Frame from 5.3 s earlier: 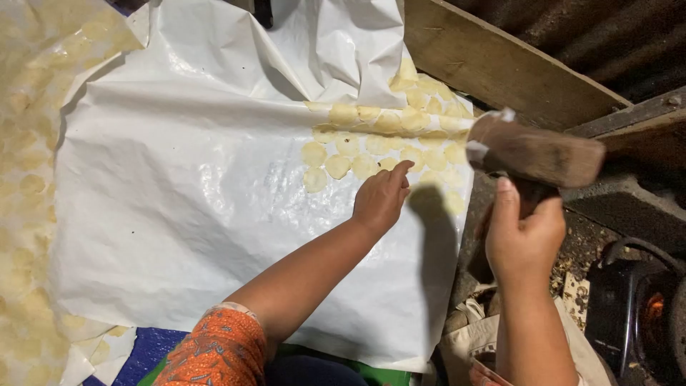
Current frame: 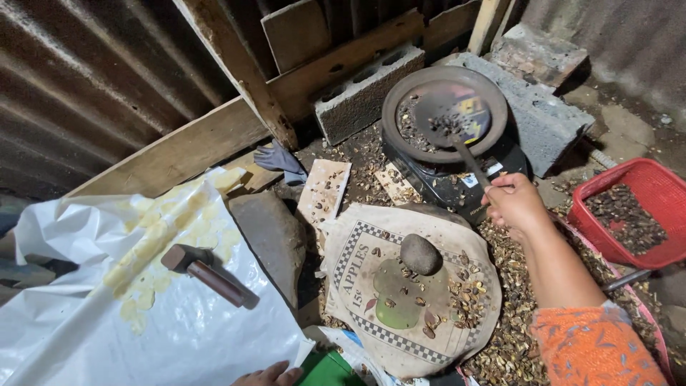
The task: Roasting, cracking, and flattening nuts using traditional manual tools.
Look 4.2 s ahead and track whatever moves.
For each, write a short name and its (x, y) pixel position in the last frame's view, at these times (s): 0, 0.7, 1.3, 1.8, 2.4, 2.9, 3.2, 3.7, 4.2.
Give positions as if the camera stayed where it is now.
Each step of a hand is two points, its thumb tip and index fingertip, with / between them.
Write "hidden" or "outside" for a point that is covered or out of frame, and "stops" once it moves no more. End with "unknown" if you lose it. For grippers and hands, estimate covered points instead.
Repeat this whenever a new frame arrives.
slotted spatula with wooden handle: (457, 139) (449, 138) (466, 112) (440, 143) (435, 152) stops
round grey stone: (420, 254) (420, 254) (420, 254) (420, 254) (420, 254) (435, 262) (407, 274) (411, 265) (407, 265)
left hand: (291, 385)/(300, 371) (365, 167)/(380, 164) (370, 207)/(378, 213) (394, 273)/(393, 261) (389, 270)/(383, 263) (403, 277)/(396, 266) (394, 274)/(390, 259) (405, 280)/(395, 262) (397, 274)/(393, 263)
right hand: (491, 193)/(495, 185) (493, 196)/(500, 189) (519, 181)/(527, 161) (480, 175)/(480, 170) (468, 179)/(465, 175) (419, 272)/(429, 251) (410, 283)/(404, 266) (407, 267)/(403, 250) (402, 269)/(399, 251)

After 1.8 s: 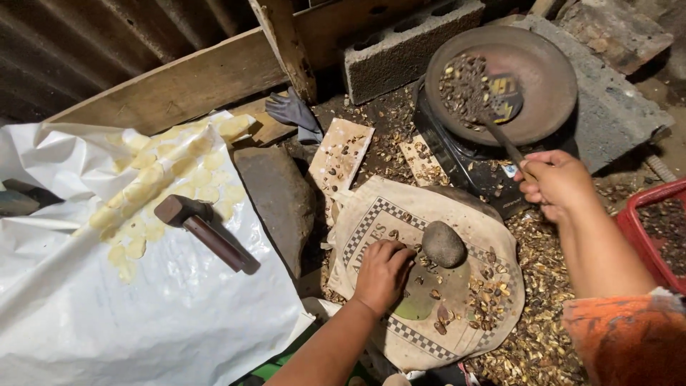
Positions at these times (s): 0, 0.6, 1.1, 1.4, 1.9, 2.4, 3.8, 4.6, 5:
slotted spatula with wooden handle: (493, 122) (498, 136) stops
round grey stone: (443, 244) (443, 244) (457, 256) (423, 265) (431, 257) (427, 256) (423, 255) (408, 256) (421, 249)
left hand: (411, 262)/(411, 249) (404, 258)/(398, 250) (418, 267)/(411, 253) (408, 263)/(406, 245) (419, 270)/(410, 248) (412, 263)/(408, 250) (393, 260)/(391, 258) (397, 263)/(390, 247) (407, 262)/(396, 255)
right hand: (528, 167)/(528, 160) (524, 172)/(521, 167) (439, 266)/(451, 243) (426, 275)/(422, 256) (426, 258)/(425, 239) (420, 260)/(419, 240) (415, 259)/(414, 241) (404, 261)/(398, 241) (415, 250)/(412, 232)

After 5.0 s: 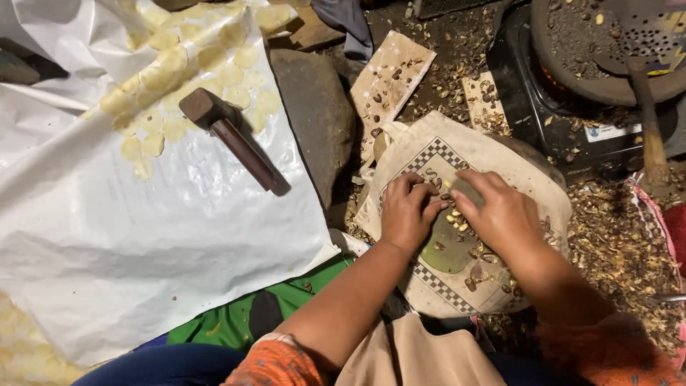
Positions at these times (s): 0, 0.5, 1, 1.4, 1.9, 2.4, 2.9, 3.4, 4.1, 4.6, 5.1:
round grey stone: (467, 193) (464, 190) (525, 176) (476, 192) (489, 189) (500, 183) (488, 177) (524, 197) (539, 203) stops
left hand: (445, 204)/(434, 194) (438, 197)/(429, 190) (460, 198)/(484, 166) (434, 191)/(441, 183) (446, 189)/(449, 184) (462, 184)/(448, 178) (454, 199)/(444, 161) (414, 196)/(418, 175) (432, 213)/(436, 202) (455, 213)/(452, 204) (416, 184)/(415, 195)
right hand: (460, 193)/(461, 173) (457, 192)/(458, 174) (516, 176)/(523, 152) (459, 199)/(461, 178) (478, 191)/(478, 177) (487, 188)/(493, 170) (477, 173)/(484, 158) (491, 201)/(497, 176) (457, 210)/(461, 203) (458, 207)/(457, 218) (469, 223)/(469, 213)

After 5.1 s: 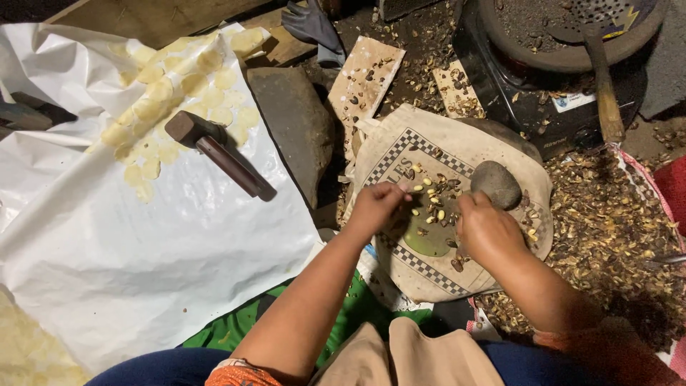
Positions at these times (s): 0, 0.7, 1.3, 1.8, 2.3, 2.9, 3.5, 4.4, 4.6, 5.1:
brown mallet hammer: (206, 144) (206, 144) (206, 144) (206, 144) (206, 144) (206, 144) (206, 144) (206, 144) (220, 148) (214, 143)
handful of pale yellow nut kernels: (431, 199) (431, 199) (431, 199) (445, 183) (414, 212) (371, 170) (385, 187) hidden hidden hidden
left hand: (402, 188)/(403, 199) (425, 213)/(425, 210) (419, 214)/(415, 214) (425, 206)/(425, 197) (411, 190)/(428, 197) (374, 162)/(392, 143) (391, 168)/(404, 160) (154, 128)/(169, 128) (199, 163)/(202, 157) (194, 159)/(191, 155)
right hand: (463, 222)/(462, 212) (437, 213)/(442, 209) (442, 205)/(446, 202) (443, 202)/(448, 199) (421, 206)/(415, 202) (430, 190)/(427, 172) (431, 237)/(437, 234) (260, 179)/(270, 178) (231, 163)/(252, 137) (232, 151)/(256, 138)

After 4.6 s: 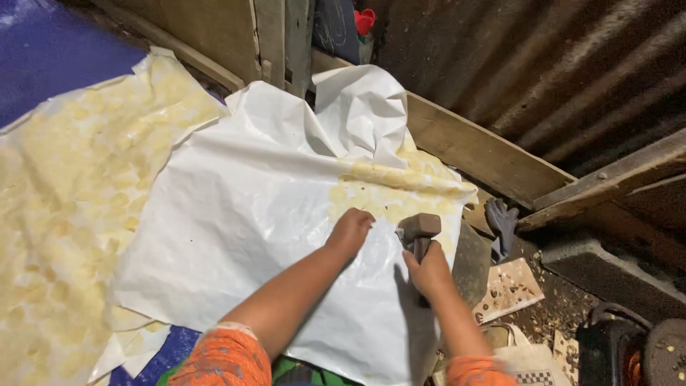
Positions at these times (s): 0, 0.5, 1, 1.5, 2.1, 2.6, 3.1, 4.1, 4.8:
brown mallet hammer: (420, 243) (427, 241) (399, 230) (403, 226) (398, 228) (401, 224) (420, 182) (404, 200) (374, 217)
white plastic sheet: (295, 214) (295, 214) (295, 214) (295, 214) (291, 201) (282, 204) stops
left hand: (368, 224)/(372, 222) (373, 221)/(375, 217) (367, 226)/(366, 223) (365, 221)/(373, 215) (360, 227)/(358, 214) (349, 219)/(349, 217) (363, 215)/(363, 209) (356, 206)/(360, 195) (341, 233)/(342, 227)
right hand: (405, 252)/(425, 247) (416, 248)/(433, 254) (392, 241)/(408, 246) (395, 236)/(410, 246) (391, 238)/(409, 241) (390, 237)/(407, 246) (410, 193)/(421, 211) (389, 215)/(399, 219) (371, 227)/(387, 229)

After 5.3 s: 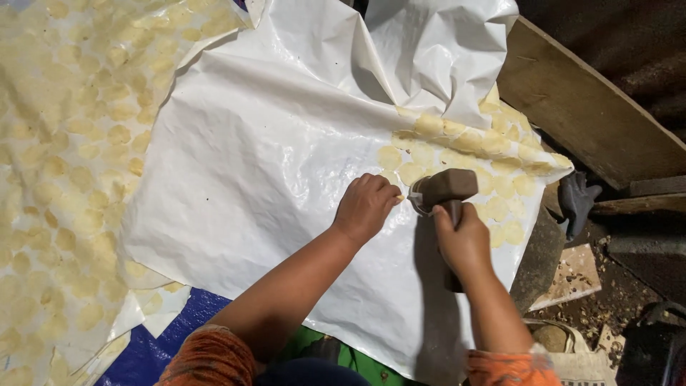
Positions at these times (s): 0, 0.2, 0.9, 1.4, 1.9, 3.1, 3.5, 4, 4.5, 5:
brown mallet hammer: (448, 205) (531, 185) (427, 207) (459, 207) (427, 201) (407, 151) (377, 164) (380, 153) (422, 268) (433, 250)
white plastic sheet: (332, 182) (332, 182) (332, 182) (332, 182) (332, 182) (325, 166) (325, 169) (321, 168) (328, 182) (328, 182)
left hand: (396, 199)/(396, 193) (388, 191)/(398, 185) (377, 204)/(375, 200) (386, 189)/(381, 188) (353, 183)/(355, 180) (337, 167)/(340, 149) (327, 160)/(327, 138) (343, 168)/(337, 149) (328, 171)/(322, 157) (354, 177)/(357, 172)
right hand: (434, 211)/(452, 220) (506, 196)/(518, 196) (415, 216)/(433, 220) (437, 217)/(453, 215) (414, 210)/(433, 214) (392, 162)/(407, 178) (366, 175)/(388, 177) (367, 163)/(391, 165) (408, 281)/(426, 276) (422, 260)/(432, 262)

